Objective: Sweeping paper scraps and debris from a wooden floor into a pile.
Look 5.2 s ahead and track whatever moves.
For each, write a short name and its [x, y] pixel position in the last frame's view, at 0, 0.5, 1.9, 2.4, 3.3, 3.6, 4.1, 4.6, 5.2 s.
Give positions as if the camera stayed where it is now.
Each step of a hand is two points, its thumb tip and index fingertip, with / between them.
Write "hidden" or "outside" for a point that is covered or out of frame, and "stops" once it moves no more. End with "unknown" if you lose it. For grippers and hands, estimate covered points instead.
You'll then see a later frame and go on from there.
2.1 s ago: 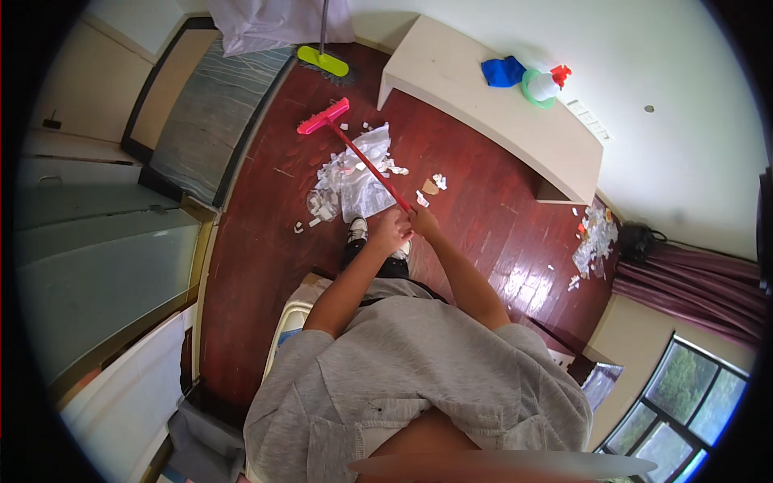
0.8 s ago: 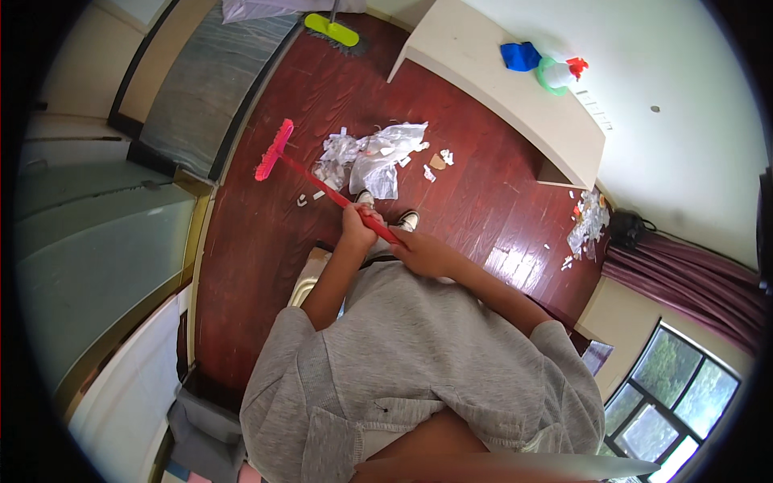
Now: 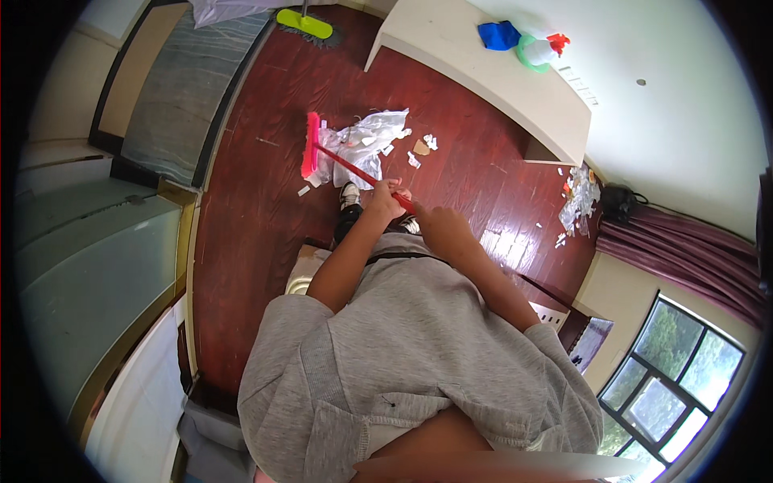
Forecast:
red broom with pink head: [353, 169] [447, 178] [459, 118] [460, 125] [452, 149] [433, 177] [441, 140] [422, 184] [325, 217]
white plastic bag: [367, 142] [421, 166] [385, 172] [385, 172] [385, 172] [378, 179] [386, 170] [380, 170] [390, 162]
pile of paper scraps and debris: [335, 145] [439, 140] [377, 145] [377, 145] [377, 145] [372, 156] [367, 146] stops
left hand: [398, 181]/[396, 181] [466, 198]/[466, 202] [361, 220]/[365, 216] [364, 255]/[366, 250] [352, 240]/[355, 237] [352, 231]/[355, 229] [348, 229]/[351, 227] [349, 223]/[351, 222] [355, 204]/[360, 207]
right hand: [426, 224]/[423, 209] [502, 243]/[497, 240] [484, 156]/[485, 157] [486, 159]/[492, 160] [485, 184]/[483, 188] [503, 212]/[496, 216] [479, 186]/[475, 189] [489, 233]/[489, 240] [403, 235]/[398, 223]

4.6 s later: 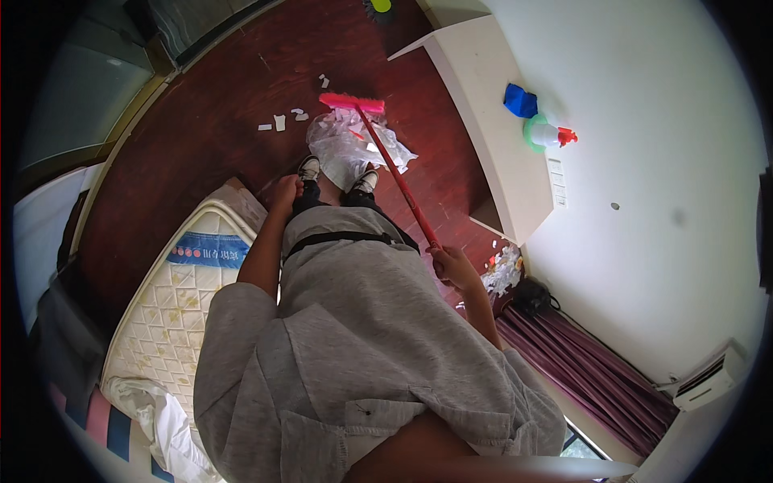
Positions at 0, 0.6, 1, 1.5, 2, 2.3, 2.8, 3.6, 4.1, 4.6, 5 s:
red broom with pink head: [394, 171] [282, 152] [355, 155] [430, 195] [352, 149] [319, 175] [399, 178] [435, 190] [445, 209] [476, 247] [441, 193]
white plastic bag: [351, 145] [360, 147] [360, 147] [390, 167] [390, 159] [390, 159] [393, 158] [416, 198] [416, 198] [434, 219] [450, 227]
pile of paper scraps and debris: [351, 120] [349, 121] [349, 121] [384, 145] [384, 135] [384, 135] [387, 142] [421, 184] stops
left hand: [294, 176]/[297, 177] [313, 160]/[316, 165] [378, 171]/[381, 177] [438, 220]/[440, 222] [363, 167]/[367, 175] [341, 178]/[340, 183] [405, 200]/[404, 201] [416, 207]/[415, 208] [432, 242]/[430, 242] [444, 273]/[444, 272] [417, 207]/[414, 210]
right hand: [432, 249]/[428, 256] [350, 208]/[350, 195] [414, 225]/[412, 213] [472, 277]/[469, 264] [418, 240]/[413, 220] [392, 219]/[386, 214] [441, 256]/[438, 247] [448, 269]/[445, 261] [461, 290]/[458, 284] [481, 316]/[480, 310] [461, 268]/[461, 258]

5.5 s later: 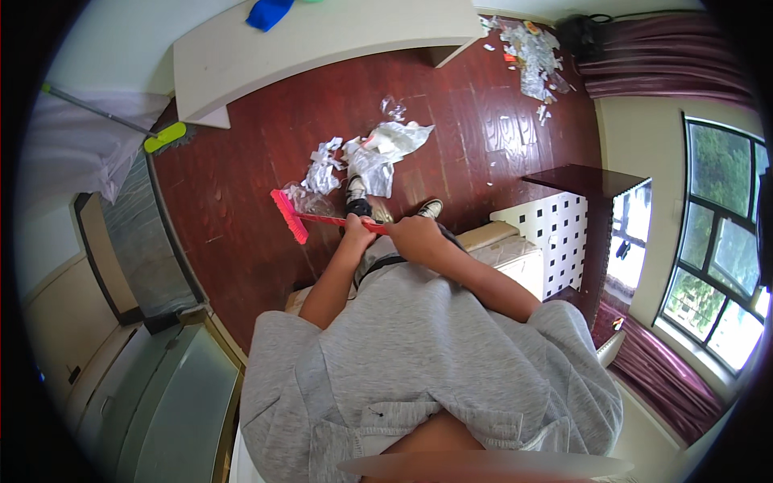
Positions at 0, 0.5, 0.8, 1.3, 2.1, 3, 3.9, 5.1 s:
red broom with pink head: [330, 220] [431, 187] [471, 163] [461, 134] [565, 126] [538, 112] [575, 140] [553, 130]
white plastic bag: [384, 152] [432, 153] [490, 138] [485, 112] [557, 128] [516, 109] [498, 113] [498, 113]
pile of paper scraps and debris: [324, 167] [404, 148] [458, 129] [450, 106] [530, 130] [484, 104] [516, 70] [516, 70]
crumpled clear plastic wrapper: [308, 202] [380, 176] [432, 159] [430, 133] [540, 108] [532, 72] hidden hidden
left hand: [359, 209]/[359, 213] [436, 186]/[436, 189] [466, 167]/[464, 168] [471, 148]/[470, 151] [553, 139]/[554, 142] [541, 121]/[541, 123] [561, 130]/[563, 131] [564, 121]/[565, 123]
right hand: [399, 236]/[394, 230] [505, 226]/[503, 224] [540, 210]/[536, 205] [540, 170]/[534, 166] [612, 174]/[609, 168] [606, 134]/[600, 128] [628, 148]/[620, 142] [614, 140]/[610, 137]

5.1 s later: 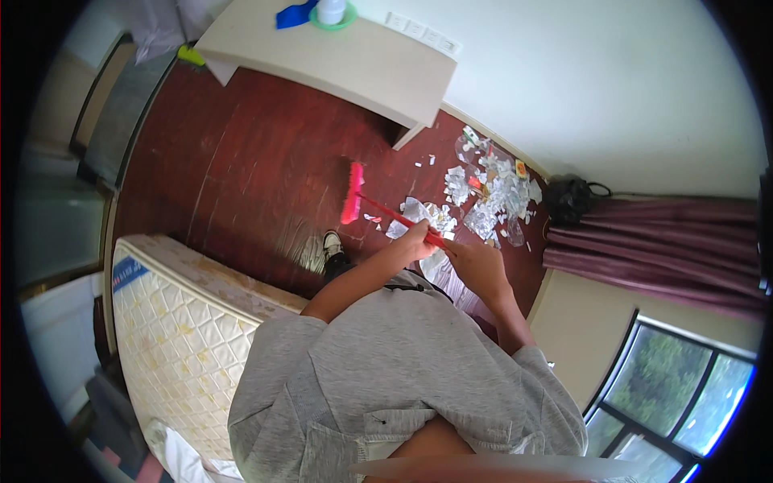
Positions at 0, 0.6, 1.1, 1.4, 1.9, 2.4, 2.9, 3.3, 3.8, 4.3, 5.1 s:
red broom with pink head: [393, 214] [520, 262] [485, 260] [472, 254] [468, 229] [467, 236] [424, 280] [427, 291] [404, 263] [463, 215] [439, 167]
white plastic bag: [418, 220] [447, 237] [434, 269] [443, 254] [462, 230] [471, 213] [443, 263] [455, 266] [468, 243] [524, 201] [481, 205]
pile of paper scraps and debris: [458, 185] [486, 194] [502, 184] [502, 184] [506, 174] [500, 185] stops
brown cardboard scrap: hidden [500, 228] [501, 215] [501, 215] [513, 200] stops
left hand: [434, 226]/[432, 228] [503, 274]/[502, 275] [462, 284]/[460, 280] [450, 297]/[450, 294] [447, 245]/[447, 255] [445, 259]/[444, 271] [382, 311]/[377, 315] [375, 335]/[370, 339] [358, 291]/[356, 291] [435, 231]/[432, 241] [411, 191]/[408, 196]
right hand: [453, 251]/[452, 248] [528, 315]/[533, 314] [513, 304]/[518, 301] [481, 318]/[485, 320] [435, 274]/[447, 275] [434, 283]/[441, 282] [371, 347]/[381, 347] [354, 381]/[364, 379] [349, 306]/[360, 308] [413, 252]/[422, 257] [390, 202]/[395, 208]

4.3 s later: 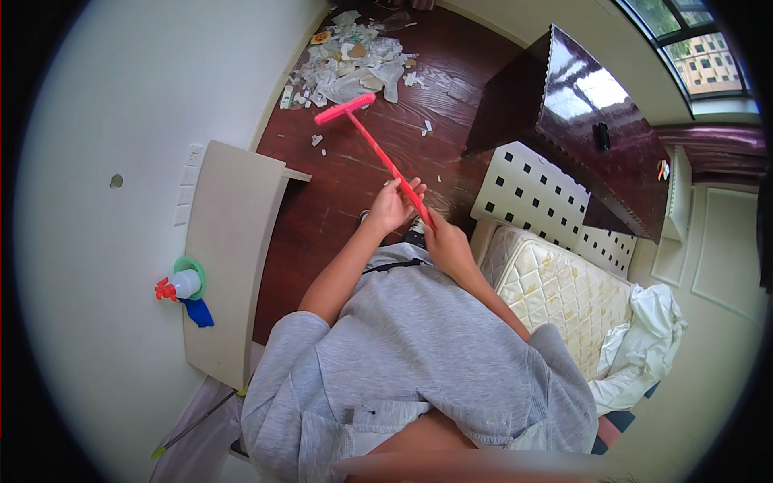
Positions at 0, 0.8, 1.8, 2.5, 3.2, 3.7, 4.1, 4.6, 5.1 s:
red broom with pink head: [383, 157] [330, 166] [406, 216] [402, 156] [489, 233] [456, 184] [427, 129] [481, 119] [448, 49]
pile of paper scraps and debris: [336, 63] [336, 63] [336, 63] [336, 63] [336, 63] [336, 63] [336, 63] [336, 63] [394, 8]
left hand: [400, 181]/[412, 184] [357, 190]/[362, 191] [439, 250]/[440, 250] [418, 176]/[421, 179] [495, 274]/[494, 275] [460, 220]/[460, 219] [455, 163]/[459, 165] [508, 171]/[510, 177] [461, 83]/[466, 85]
right hand: [426, 227]/[430, 213] [372, 227]/[378, 219] [453, 280]/[456, 275] [439, 224]/[438, 208] [519, 319]/[522, 306] [481, 255]/[484, 240] [470, 179]/[468, 170] [523, 177]/[524, 168] [471, 86]/[469, 79]

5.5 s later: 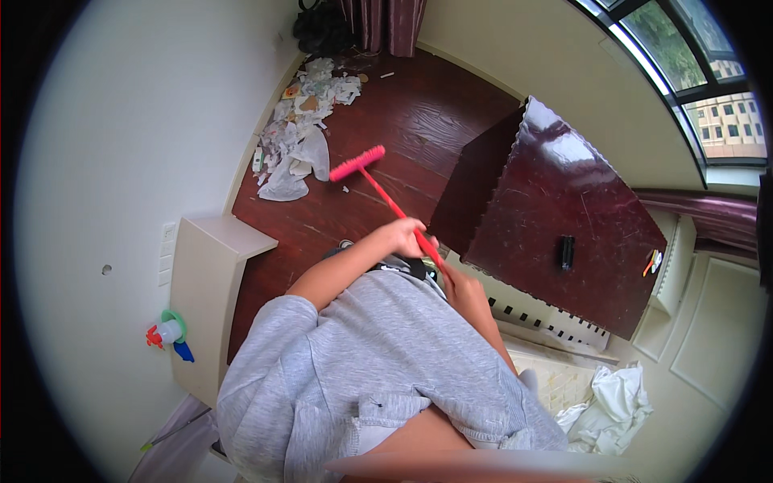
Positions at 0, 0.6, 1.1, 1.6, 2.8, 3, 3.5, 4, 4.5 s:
red broom with pink head: [394, 206] [345, 166] [329, 190] [327, 184] [251, 163] [258, 120] [233, 113] [254, 53] [230, 73]
white plastic bag: [296, 167] [296, 167] [296, 167] [296, 167] [251, 155] [256, 123] [240, 111] [242, 71] [246, 45]
pile of paper scraps and debris: [298, 118] [298, 118] [298, 118] [298, 118] [298, 118] [288, 109] [240, 62] [257, 54] [275, 69]
brown cardboard scrap: [309, 104] [309, 104] [309, 104] [309, 104] [309, 104] [309, 104] [309, 104] [294, 89] [275, 66]
left hand: [424, 229]/[432, 237] [380, 194]/[383, 195] [394, 233]/[404, 245] [383, 221]/[385, 222] [280, 136]/[281, 137] [283, 95]/[282, 93] [254, 99]/[252, 99] [280, 48]/[280, 42] [233, 80]/[229, 82]
right hand: [446, 274]/[446, 263] [383, 221]/[382, 207] [384, 273]/[383, 252] [375, 249]/[373, 232] [274, 114]/[274, 123] [272, 70]/[276, 78] [252, 69]/[255, 77] [274, 11]/[276, 17] [322, 38]/[324, 43]

